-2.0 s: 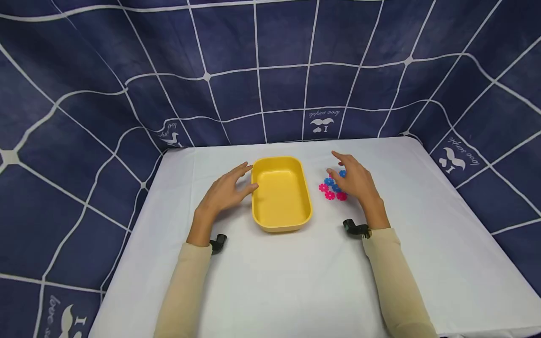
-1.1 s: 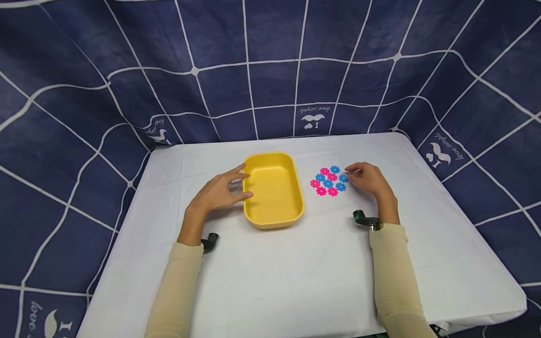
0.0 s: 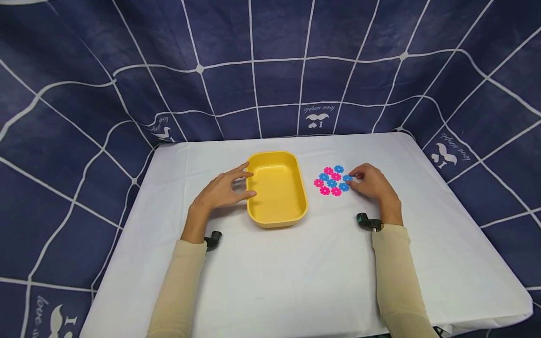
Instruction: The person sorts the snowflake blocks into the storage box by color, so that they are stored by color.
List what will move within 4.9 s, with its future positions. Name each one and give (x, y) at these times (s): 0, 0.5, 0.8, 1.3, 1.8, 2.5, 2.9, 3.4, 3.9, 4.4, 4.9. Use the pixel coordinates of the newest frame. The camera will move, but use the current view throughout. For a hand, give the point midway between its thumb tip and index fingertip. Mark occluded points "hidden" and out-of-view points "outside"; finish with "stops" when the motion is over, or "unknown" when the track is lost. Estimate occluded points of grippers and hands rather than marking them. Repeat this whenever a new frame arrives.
blue snowflake block: (347, 178) (349, 183) (348, 182) (347, 179) (348, 169) (329, 168) (308, 176) (291, 184) (276, 192) (266, 198) (262, 200)
right hand: (349, 180) (350, 184) (350, 183) (350, 179) (350, 169) (331, 170) (309, 177) (290, 184) (274, 193) (265, 200) (262, 202)

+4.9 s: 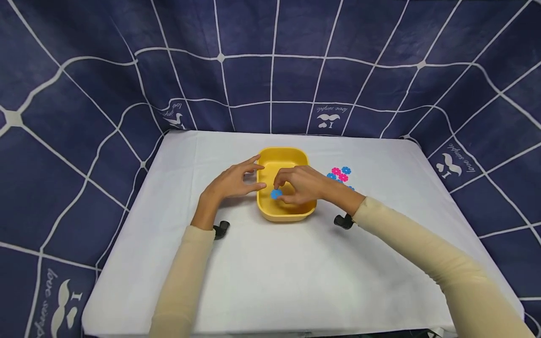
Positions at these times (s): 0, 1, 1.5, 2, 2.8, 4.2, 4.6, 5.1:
blue snowflake block: (276, 194) (269, 204) (270, 205) stops
right hand: (275, 196) (266, 207) (267, 208) (268, 207) (267, 206) (289, 180) (310, 174) (329, 171)

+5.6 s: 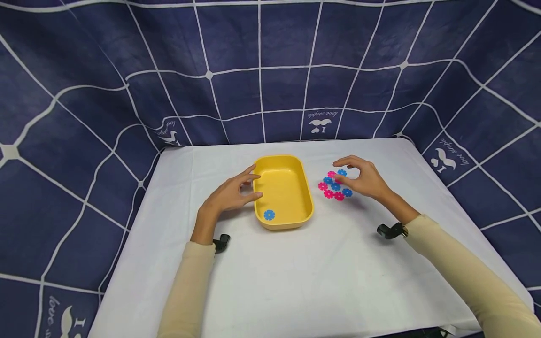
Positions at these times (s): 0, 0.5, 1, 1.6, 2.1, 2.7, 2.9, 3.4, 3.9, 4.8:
right hand: (334, 172) (347, 172) (349, 175) (350, 180) (349, 187) (349, 192) stops

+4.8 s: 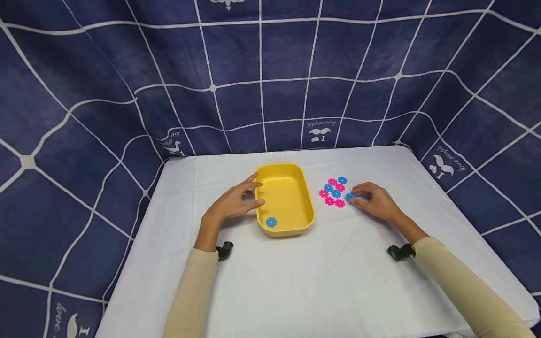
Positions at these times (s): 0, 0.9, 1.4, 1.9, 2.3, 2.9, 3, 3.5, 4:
blue snowflake block: (350, 196) (352, 186) (354, 185) (352, 184) (346, 184) (329, 187) (325, 187) (311, 190) (298, 192)
right hand: (352, 199) (354, 189) (354, 187) (353, 186) (347, 186) (329, 189) (326, 190) (310, 192) (297, 194)

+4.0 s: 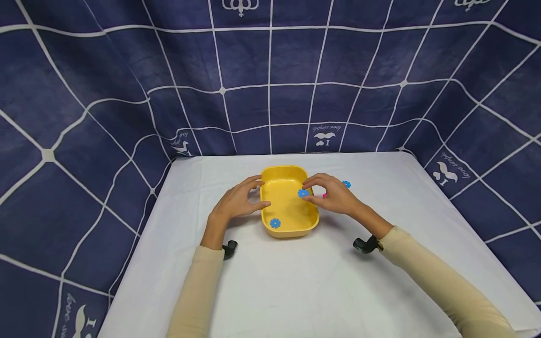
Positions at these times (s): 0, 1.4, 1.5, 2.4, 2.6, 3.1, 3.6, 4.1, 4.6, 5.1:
blue snowflake block: (303, 193) (281, 198) (280, 199) (274, 208) stops
right hand: (302, 196) (278, 200) (277, 201) (272, 211) stops

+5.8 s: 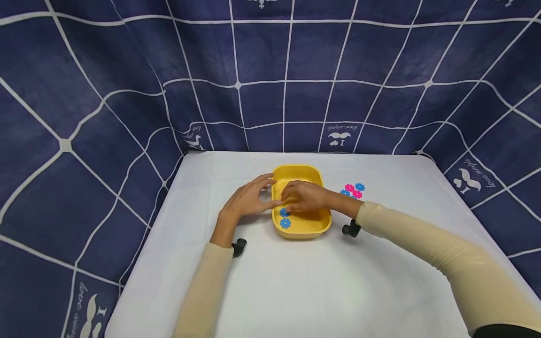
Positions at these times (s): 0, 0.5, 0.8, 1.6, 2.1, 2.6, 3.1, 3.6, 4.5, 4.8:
right hand: (281, 208) (283, 203) (283, 199) (285, 195) (287, 193) (294, 192) (310, 187) (324, 184) (346, 180) (354, 179)

